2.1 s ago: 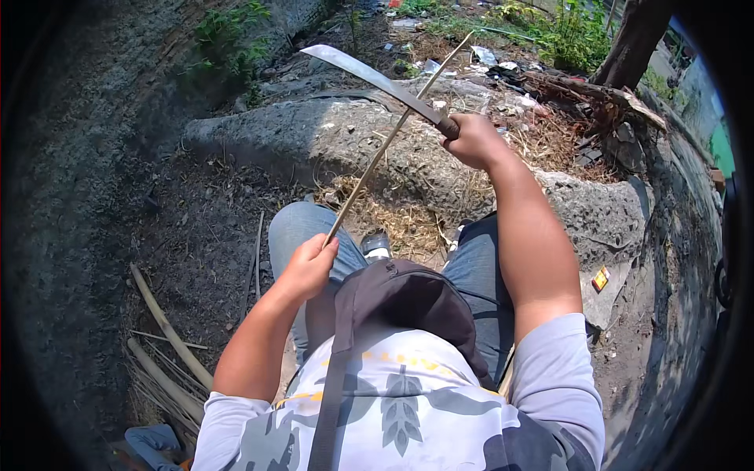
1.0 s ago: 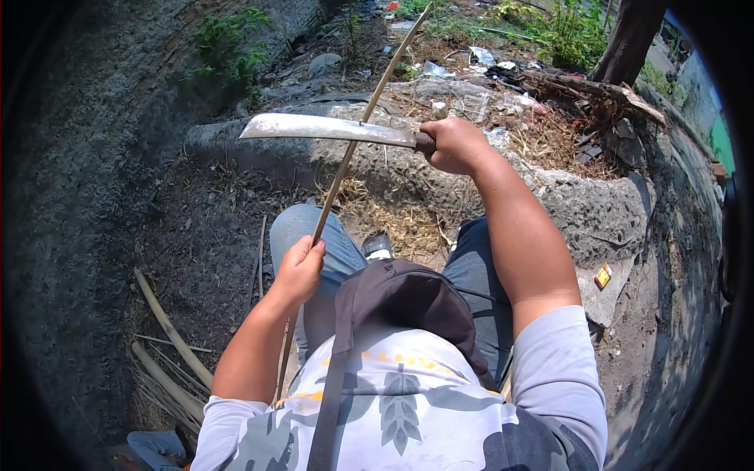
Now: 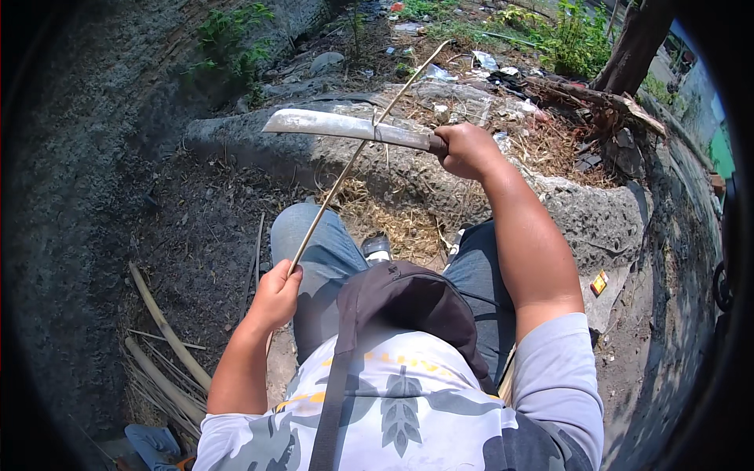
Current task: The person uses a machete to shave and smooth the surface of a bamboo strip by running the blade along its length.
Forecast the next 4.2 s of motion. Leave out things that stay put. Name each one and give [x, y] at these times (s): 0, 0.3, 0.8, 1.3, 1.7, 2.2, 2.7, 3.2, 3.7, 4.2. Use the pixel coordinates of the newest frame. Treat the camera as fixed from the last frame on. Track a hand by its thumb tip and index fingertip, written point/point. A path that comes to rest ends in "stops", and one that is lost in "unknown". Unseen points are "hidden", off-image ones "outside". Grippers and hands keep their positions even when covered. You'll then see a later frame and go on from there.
machete with wooden handle: [368, 130] [320, 194] [334, 150] [369, 126] [362, 120] [344, 164] [363, 141] [366, 139] [366, 133] [358, 150]
long bamboo strip: [325, 203] [318, 214] [318, 203] [319, 212] [315, 210] [308, 211] [302, 222] [310, 219] stops
left hand: [298, 271]/[298, 281] [296, 278]/[293, 287] [296, 272]/[295, 284] [288, 283]/[283, 297] [285, 285]/[281, 298] [284, 278]/[282, 290] [270, 297]/[267, 301] [280, 292]/[276, 297] [282, 291]/[276, 297] [284, 286]/[278, 299]
right hand: [449, 157]/[441, 148] [402, 189]/[397, 181] [416, 169]/[413, 158] [440, 158]/[438, 149] [414, 163]/[427, 151] [412, 177]/[423, 163] [418, 180]/[425, 168] [421, 178]/[429, 165] [423, 171]/[435, 160] [418, 180]/[431, 168]

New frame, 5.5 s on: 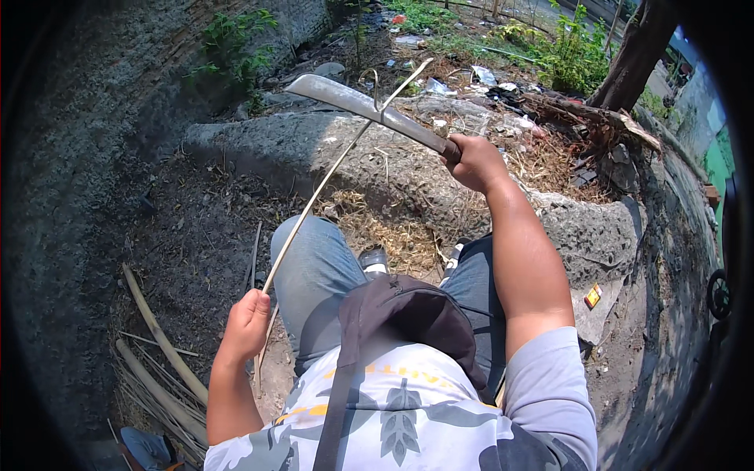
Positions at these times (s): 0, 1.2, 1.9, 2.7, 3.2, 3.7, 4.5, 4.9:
machete with wooden handle: [384, 115] [388, 135] [349, 197] [396, 116] [382, 130] [407, 111] [422, 122] [353, 181]
long bamboo strip: [303, 217] [297, 231] [307, 228] [310, 228] [309, 216] [309, 232] [310, 245] [311, 241]
left hand: [265, 295]/[264, 315] [260, 304]/[259, 322] [273, 291]/[272, 308] [265, 302]/[261, 317] [272, 287]/[267, 304] [267, 306]/[262, 320] [266, 314]/[258, 330] [265, 310]/[268, 330]
right hand: [443, 159]/[449, 153] [443, 174]/[448, 165] [417, 203]/[418, 193] [444, 162]/[453, 157] [430, 181]/[437, 171] [448, 159]/[455, 154] [462, 167]/[468, 163] [433, 187]/[429, 177]

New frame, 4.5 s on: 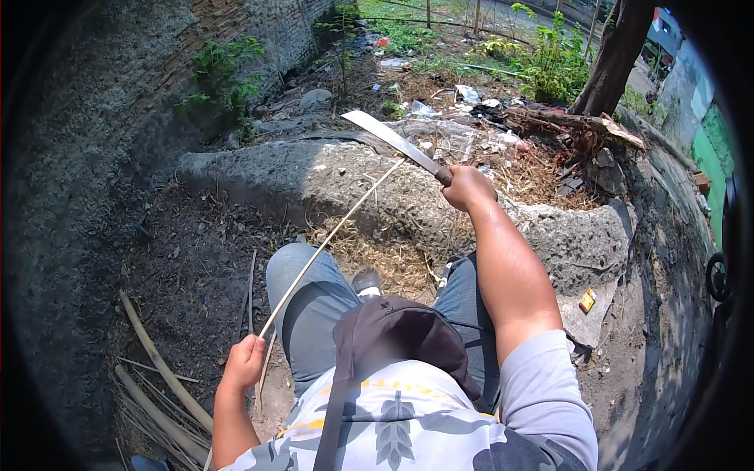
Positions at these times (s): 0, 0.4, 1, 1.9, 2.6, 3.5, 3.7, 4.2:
machete with wooden handle: [404, 146] [341, 208] [382, 140] [400, 118] [359, 146] [349, 175] [349, 180] hidden
long bamboo strip: [303, 272] [303, 268] [302, 271] [303, 261] [292, 247] [296, 258] stops
left hand: [264, 339]/[257, 356] [263, 336]/[267, 355] [260, 345]/[268, 367] [264, 325]/[273, 345] [260, 317]/[275, 332] [264, 323]/[273, 338] stops
right hand: [445, 186]/[451, 182] [417, 209]/[414, 200] [425, 190]/[433, 182] [424, 179]/[433, 173] [413, 188]/[426, 179] [411, 200]/[420, 188] [412, 201]/[419, 189] unknown

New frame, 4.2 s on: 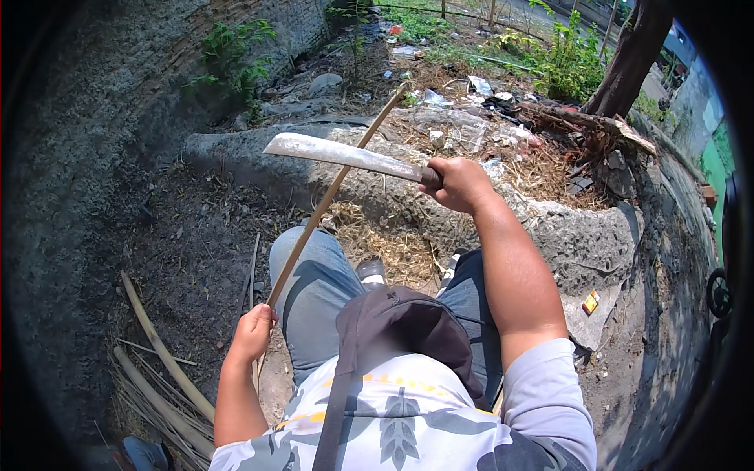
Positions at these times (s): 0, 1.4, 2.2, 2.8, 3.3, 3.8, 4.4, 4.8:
machete with wooden handle: hidden [361, 148] [350, 175] [349, 174] [335, 201] [378, 131] [381, 141] [524, 129]
long bamboo strip: [302, 241] [332, 215] [312, 235] [278, 262] [278, 260] [273, 268] [283, 257] [242, 256]
left hand: [266, 306]/[274, 323] [308, 259]/[309, 275] [274, 289]/[275, 303] [230, 320]/[227, 331] [237, 321]/[237, 335] [232, 339]/[234, 353] [233, 327]/[232, 344] [212, 334]/[217, 351]

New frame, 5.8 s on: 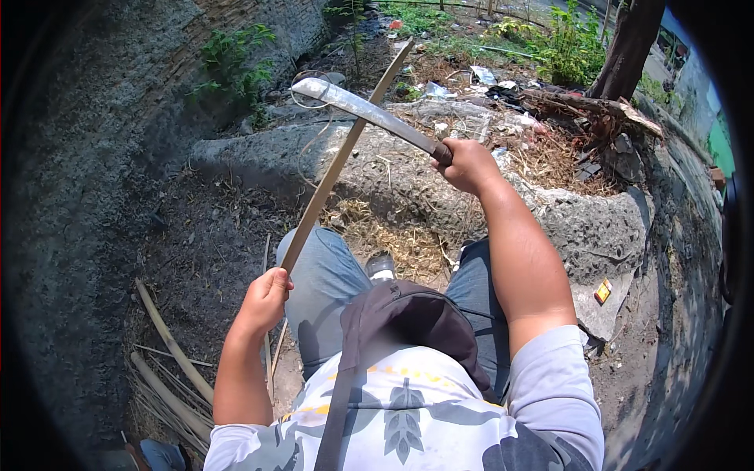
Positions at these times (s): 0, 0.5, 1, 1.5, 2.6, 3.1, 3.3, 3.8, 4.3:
machete with wooden handle: [382, 118] [406, 115] [415, 106] [341, 185] [506, 106] [379, 108] [333, 190] [354, 152] [376, 132]
long bamboo strip: [310, 217] [257, 218] [249, 225] [299, 220] [241, 252] [274, 207] [298, 212] [315, 206] [340, 221]
left hand: [282, 269]/[290, 289] [248, 272]/[258, 288] [238, 276]/[249, 295] [276, 270]/[278, 284] [224, 297]/[224, 310] [253, 259]/[256, 277] [274, 252]/[278, 270] [287, 256]/[290, 272] [307, 268]/[308, 284]
right hand: [435, 165]/[444, 158] [455, 161]/[462, 151] [454, 160]/[462, 152] [408, 195]/[419, 182] [480, 128]/[487, 142] [426, 167]/[440, 163] [401, 203]/[412, 189] [411, 188]/[424, 179] [423, 176]/[436, 168]

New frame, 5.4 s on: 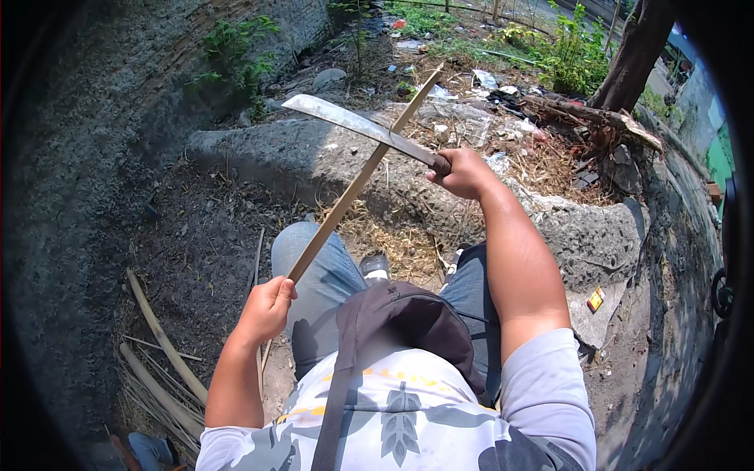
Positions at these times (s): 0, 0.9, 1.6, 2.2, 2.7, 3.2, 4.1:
machete with wooden handle: [378, 132] [364, 145] [375, 122] [385, 130] [498, 116] [478, 77] [340, 153]
long bamboo strip: [325, 230] [306, 231] [300, 236] [276, 260] [264, 250] [300, 202] [331, 191]
left hand: [291, 279]/[290, 297] [270, 290]/[270, 304] [261, 300]/[262, 314] [231, 329]/[231, 346] [220, 336]/[223, 354] [264, 272]/[274, 292] [323, 219]/[326, 239]
right hand: [426, 178]/[434, 171] [424, 182]/[433, 173] [429, 173]/[438, 165] [435, 177]/[444, 168] [482, 148]/[489, 156] [473, 137]/[482, 144] [406, 181]/[419, 172]

